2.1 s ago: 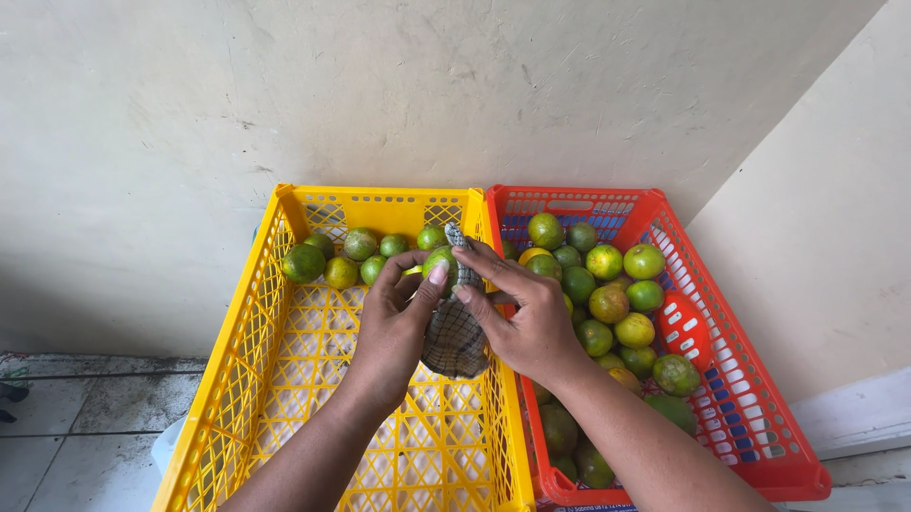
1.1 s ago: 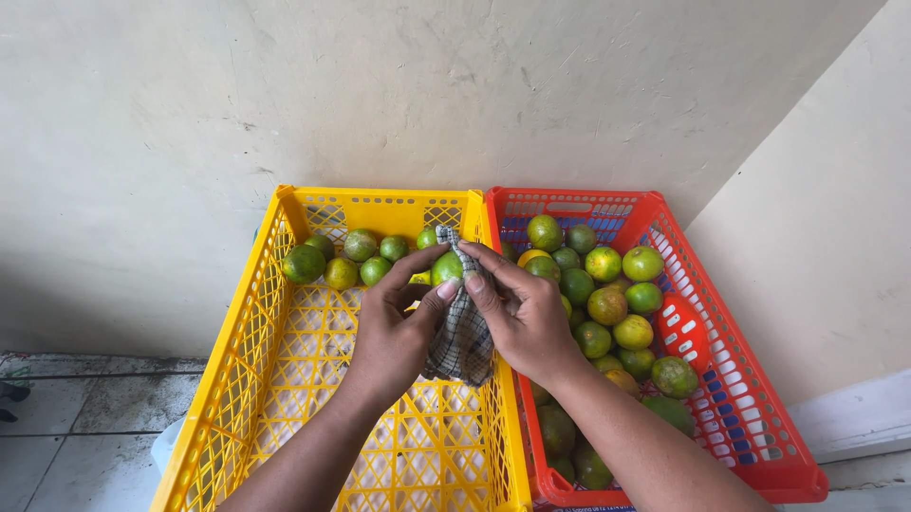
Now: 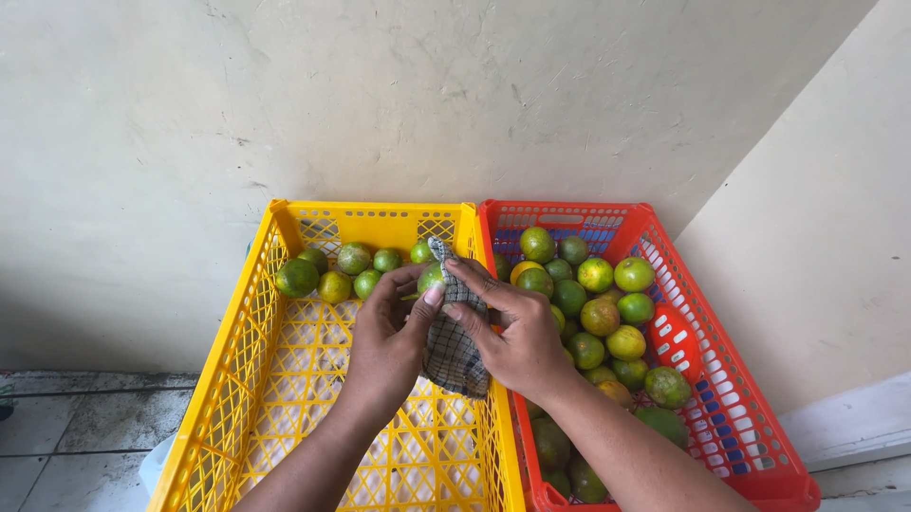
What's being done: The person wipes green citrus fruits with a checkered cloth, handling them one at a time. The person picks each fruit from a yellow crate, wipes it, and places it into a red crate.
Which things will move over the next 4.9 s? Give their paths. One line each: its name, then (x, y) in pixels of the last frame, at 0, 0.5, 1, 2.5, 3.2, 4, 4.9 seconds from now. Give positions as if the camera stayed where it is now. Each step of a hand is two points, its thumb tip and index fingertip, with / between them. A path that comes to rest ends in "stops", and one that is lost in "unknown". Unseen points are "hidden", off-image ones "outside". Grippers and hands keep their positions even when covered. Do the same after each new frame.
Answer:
green citrus fruit: (433, 282) (432, 278) (426, 277) (431, 280) (438, 285) (449, 290) (433, 286)
left hand: (437, 289)/(434, 264) (427, 281)/(430, 249) (428, 280)/(425, 259) (421, 282)/(425, 257) (418, 282)/(436, 259) (457, 310)/(456, 270) (423, 282)/(424, 261)
right hand: (455, 304)/(448, 256) (454, 302)/(451, 257) (450, 308)/(441, 263) (451, 300)/(446, 250) (460, 300)/(449, 257) (476, 291)/(463, 252) (451, 315)/(444, 260)

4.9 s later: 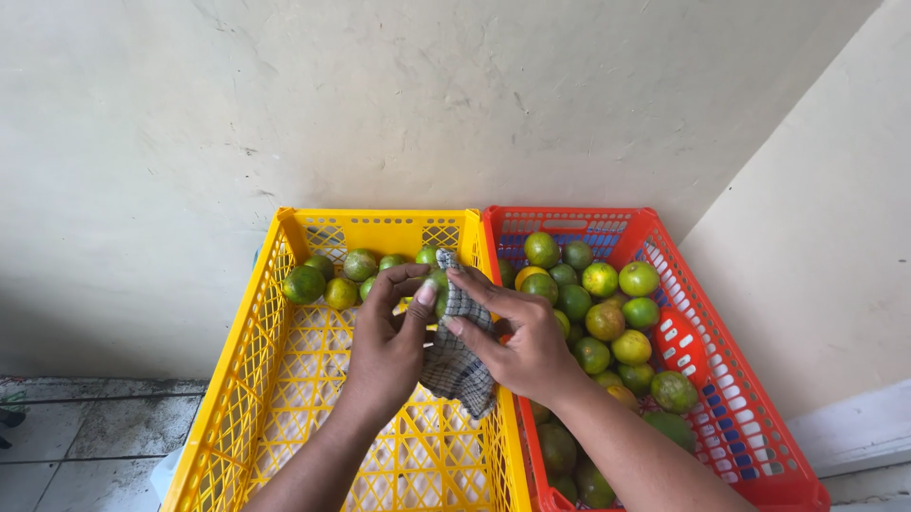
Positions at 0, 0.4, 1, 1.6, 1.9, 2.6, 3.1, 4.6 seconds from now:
checkered cloth: (458, 356) (480, 359) (513, 353) (612, 349) (613, 327) (492, 349) (441, 335) (512, 294)
green citrus fruit: (437, 292) (442, 293) (445, 289) (451, 276) stops
left hand: (426, 288)/(428, 267) (448, 302)/(446, 272) (437, 293)/(429, 274) (432, 289)/(430, 274) (436, 291)/(437, 281) (455, 302)/(455, 301) (422, 286)/(419, 289) (450, 354)/(447, 298)
right hand: (454, 321)/(447, 266) (462, 290)/(453, 260) (481, 291)/(478, 254) (553, 314)/(555, 278) (598, 278)/(578, 238) (481, 312)/(477, 275) (456, 336)/(426, 320) (506, 294)/(509, 288)

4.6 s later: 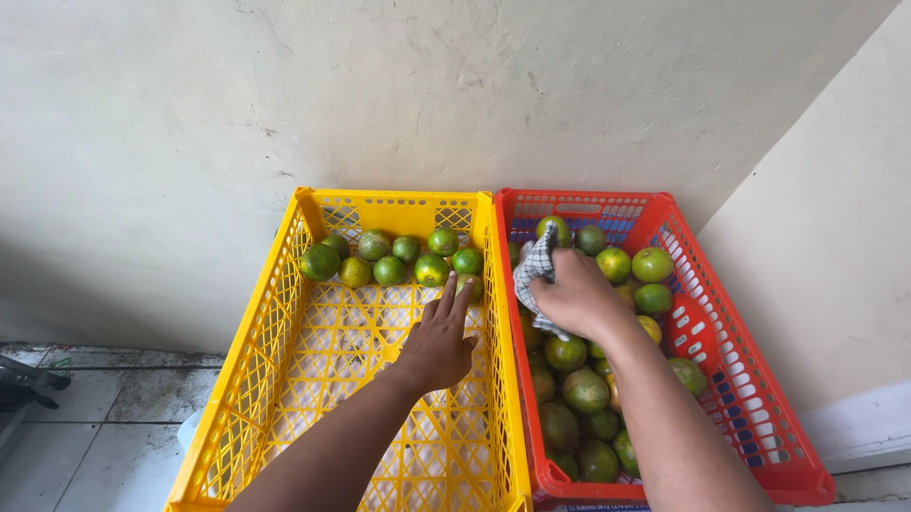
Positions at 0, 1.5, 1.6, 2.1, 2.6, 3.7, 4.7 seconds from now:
checkered cloth: (535, 282) (520, 324) (511, 327) (496, 317) (501, 305) (500, 316) (484, 300)
yellow-green citrus fruit: (468, 289) (487, 280) (484, 279) (477, 262) (472, 259) (485, 265) (465, 273)
left hand: (472, 339)/(470, 284) (471, 256)/(488, 271) (466, 256)/(483, 273) (483, 260)/(482, 238) (491, 277)/(472, 230) (491, 288)/(486, 236) (453, 259)/(455, 298)
right hand: (529, 281)/(532, 276) (529, 265)/(498, 242) (515, 276)/(491, 247) (497, 281)/(490, 236) (494, 296)/(484, 248) (509, 285)/(508, 242) (468, 312)/(472, 246)

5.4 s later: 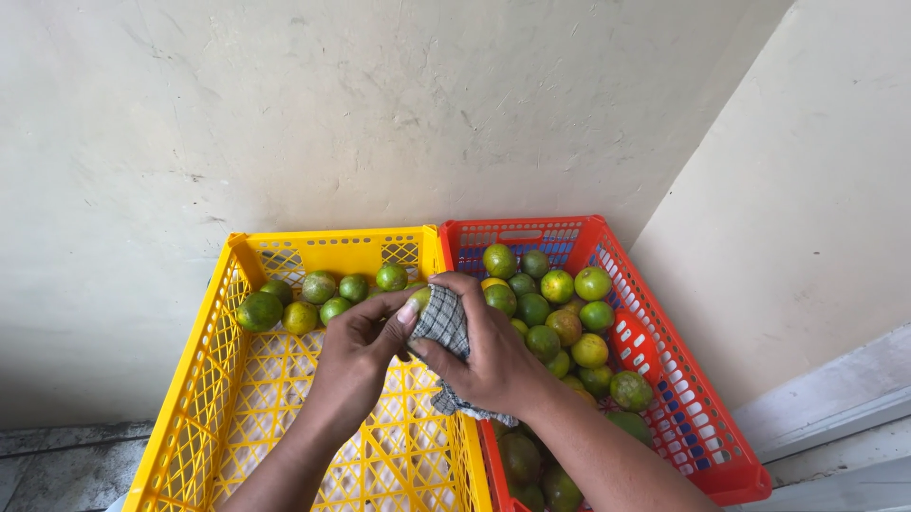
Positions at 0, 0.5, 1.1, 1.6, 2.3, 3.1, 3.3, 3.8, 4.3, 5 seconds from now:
checkered cloth: (444, 334) (436, 338) (465, 349) (447, 344) (449, 344) (455, 338) (458, 338) (440, 339) (462, 348) (446, 351)
yellow-green citrus fruit: (424, 306) (417, 318) (432, 308) (422, 322) (421, 327) (423, 324) (424, 316) (411, 294) (429, 296) (419, 297)
left hand: (414, 310)/(432, 296) (406, 294)/(392, 348) (420, 313)/(430, 313) (415, 286)/(418, 348) (418, 287)/(415, 352) (414, 292)/(425, 340) (427, 302)/(436, 316) (419, 311)/(407, 265) (438, 333)/(411, 270) (424, 314)/(417, 284)
right hand: (418, 343)/(433, 283) (411, 366)/(424, 287) (432, 336)/(436, 290) (425, 356)/(429, 293) (428, 368)/(425, 298) (436, 354)/(429, 288) (435, 352)/(428, 282) (461, 308)/(422, 263) (448, 314)/(439, 259) (443, 316)/(431, 277)

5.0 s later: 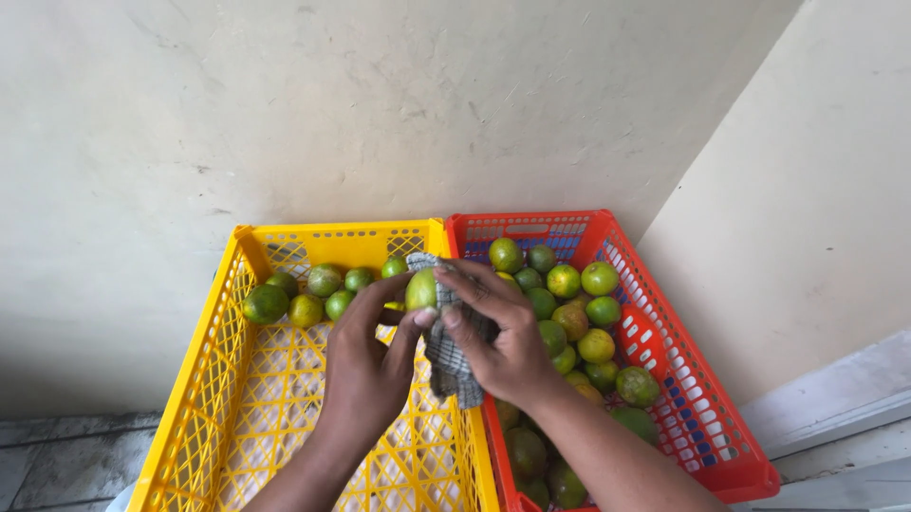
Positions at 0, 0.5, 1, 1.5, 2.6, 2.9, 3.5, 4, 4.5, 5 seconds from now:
checkered cloth: (450, 348) (456, 354) (451, 346) (444, 353) (451, 358) (441, 366) (442, 370) (439, 360) (436, 354) (428, 343)
yellow-green citrus fruit: (423, 293) (424, 297) (417, 299) (409, 308) (415, 300) (418, 297) (416, 308) (416, 294) (413, 297) (406, 296)
left hand: (428, 310)/(420, 279) (421, 312)/(420, 278) (426, 313)/(426, 270) (387, 285)/(409, 276) (418, 305)/(417, 280) (408, 298)/(406, 290) (398, 287)/(412, 300) (415, 290)/(417, 271) (413, 296)/(415, 285) (385, 285)/(404, 280)
right hand: (447, 313)/(435, 272) (453, 305)/(432, 264) (440, 317)/(422, 274) (423, 330)/(410, 283) (439, 318)/(423, 270) (440, 319)/(426, 265) (429, 330)/(420, 271) (436, 321)/(425, 256) (442, 319)/(416, 277) (428, 323)/(418, 278)

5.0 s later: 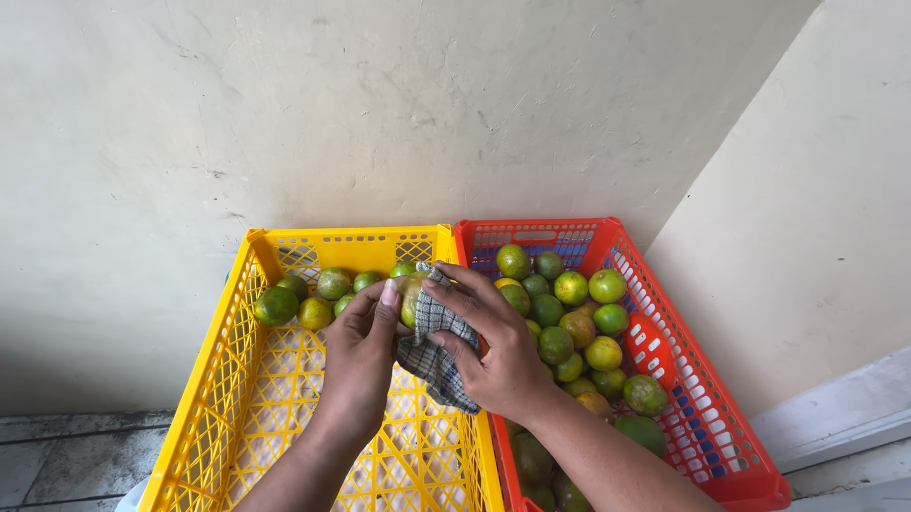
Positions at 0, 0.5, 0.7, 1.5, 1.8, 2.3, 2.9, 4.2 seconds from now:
checkered cloth: (434, 348) (453, 363) (447, 358) (457, 368) (444, 370) (451, 351) (447, 367) (452, 364)
yellow-green citrus fruit: (414, 302) (431, 307) (423, 303) (433, 311) (420, 313) (421, 300) (428, 310) (427, 308)
left hand: (393, 290)/(412, 286) (439, 317)/(429, 287) (425, 311)/(425, 286) (442, 320)/(443, 279) (403, 290)/(412, 296) (421, 311)/(421, 283) (430, 325)/(429, 286) (431, 323)/(428, 288)
right hand: (435, 329)/(426, 284) (449, 319)/(439, 282) (440, 326)/(435, 281) (458, 318)/(442, 280) (424, 350)/(426, 296) (434, 333)/(441, 269) (454, 324)/(440, 287) (450, 323)/(442, 276)

